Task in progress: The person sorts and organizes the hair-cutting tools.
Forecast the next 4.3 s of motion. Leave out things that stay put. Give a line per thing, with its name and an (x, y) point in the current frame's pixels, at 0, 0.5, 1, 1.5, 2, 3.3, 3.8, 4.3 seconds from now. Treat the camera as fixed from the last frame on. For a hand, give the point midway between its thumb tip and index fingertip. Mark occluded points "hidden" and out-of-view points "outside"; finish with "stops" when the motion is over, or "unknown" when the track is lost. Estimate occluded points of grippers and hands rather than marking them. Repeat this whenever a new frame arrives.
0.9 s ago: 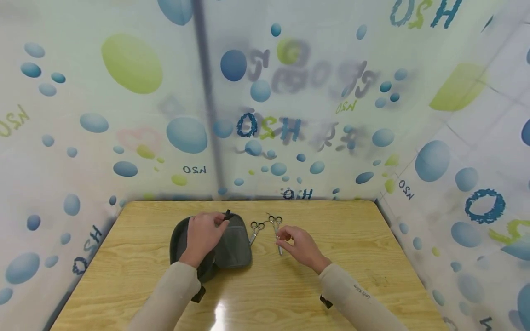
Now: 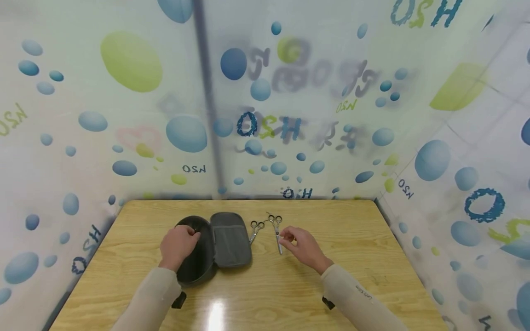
black hair clip: (208, 232) (199, 241) (199, 243) (198, 242) (198, 242) hidden hidden hidden
left hand: (193, 236) (195, 247) (193, 246) (192, 243) (194, 243) (215, 242) (221, 246) (221, 247)

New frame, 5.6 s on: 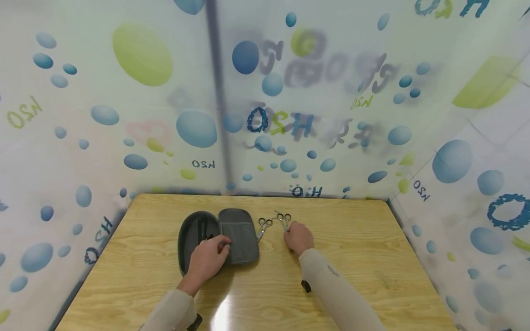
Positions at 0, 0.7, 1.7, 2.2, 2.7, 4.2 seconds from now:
silver thinning scissors: (287, 229) (288, 233) (287, 234) (280, 235) (282, 240) (266, 235)
left hand: (226, 245) (227, 245) (230, 245) (234, 245) (233, 245) (258, 232)
right hand: (284, 236) (287, 241) (285, 241) (279, 239) (279, 245) (264, 239)

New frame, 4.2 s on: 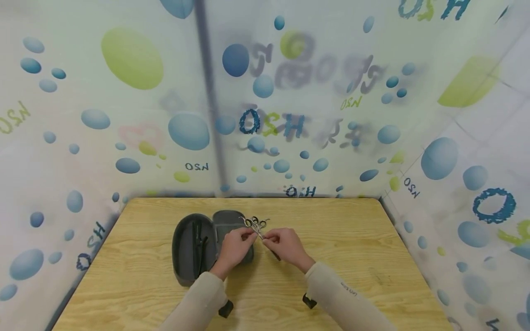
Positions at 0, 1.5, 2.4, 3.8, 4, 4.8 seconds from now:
gray zippered tool case: (214, 246) (214, 246) (216, 242) (220, 255) stops
silver thinning scissors: (260, 235) (248, 234) (230, 222) (220, 205) (221, 206) (229, 216)
left hand: (252, 232) (243, 229) (224, 217) (214, 200) (216, 203) (223, 212)
right hand: (258, 240) (257, 241) (245, 240) (251, 247) stops

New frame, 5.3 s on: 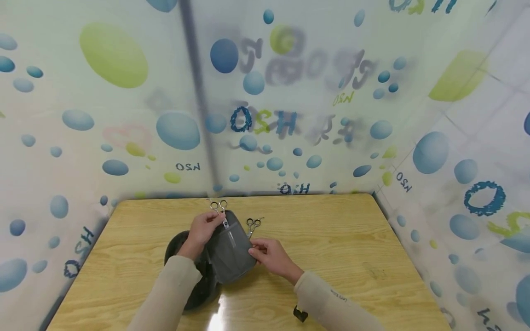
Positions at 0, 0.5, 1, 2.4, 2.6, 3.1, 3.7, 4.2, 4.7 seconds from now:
silver thinning scissors: (224, 222) (224, 222) (224, 225) (238, 232) (238, 233) (241, 234) stops
left hand: (220, 218) (220, 218) (219, 222) (231, 230) (232, 230) (235, 231) (234, 231) (233, 234) (236, 223)
right hand: (243, 247) (242, 247) (243, 247) (239, 238) (241, 239) (242, 236) (245, 252) stops

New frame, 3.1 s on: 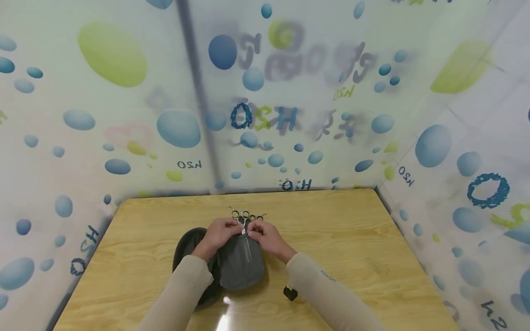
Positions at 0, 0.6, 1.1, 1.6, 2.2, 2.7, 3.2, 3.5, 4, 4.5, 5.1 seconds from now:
silver thinning scissors: (243, 231) (244, 232) (243, 234) (244, 234) (242, 234) (241, 236) (243, 238) (243, 243) (244, 244) (245, 249) (247, 251)
right hand: (244, 233) (247, 248) (247, 249) (247, 247) (247, 246) (242, 239) (244, 238) (244, 237) (249, 234) (248, 239) (249, 240)

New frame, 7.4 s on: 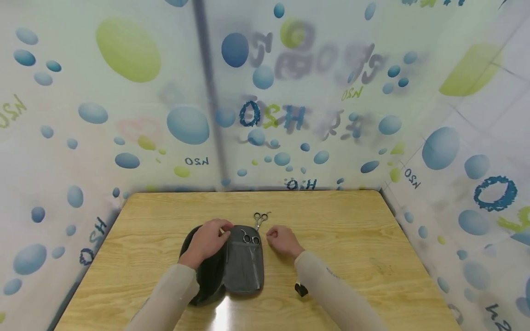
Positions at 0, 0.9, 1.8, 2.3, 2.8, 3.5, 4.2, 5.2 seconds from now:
silver hair-cutting scissors: (258, 223) (260, 222) (267, 218) (270, 216) (275, 216) (276, 215) (276, 220) (277, 237)
right hand: (263, 238) (254, 228) (260, 219) (265, 215) (271, 213) (273, 211) (270, 218) (270, 231)

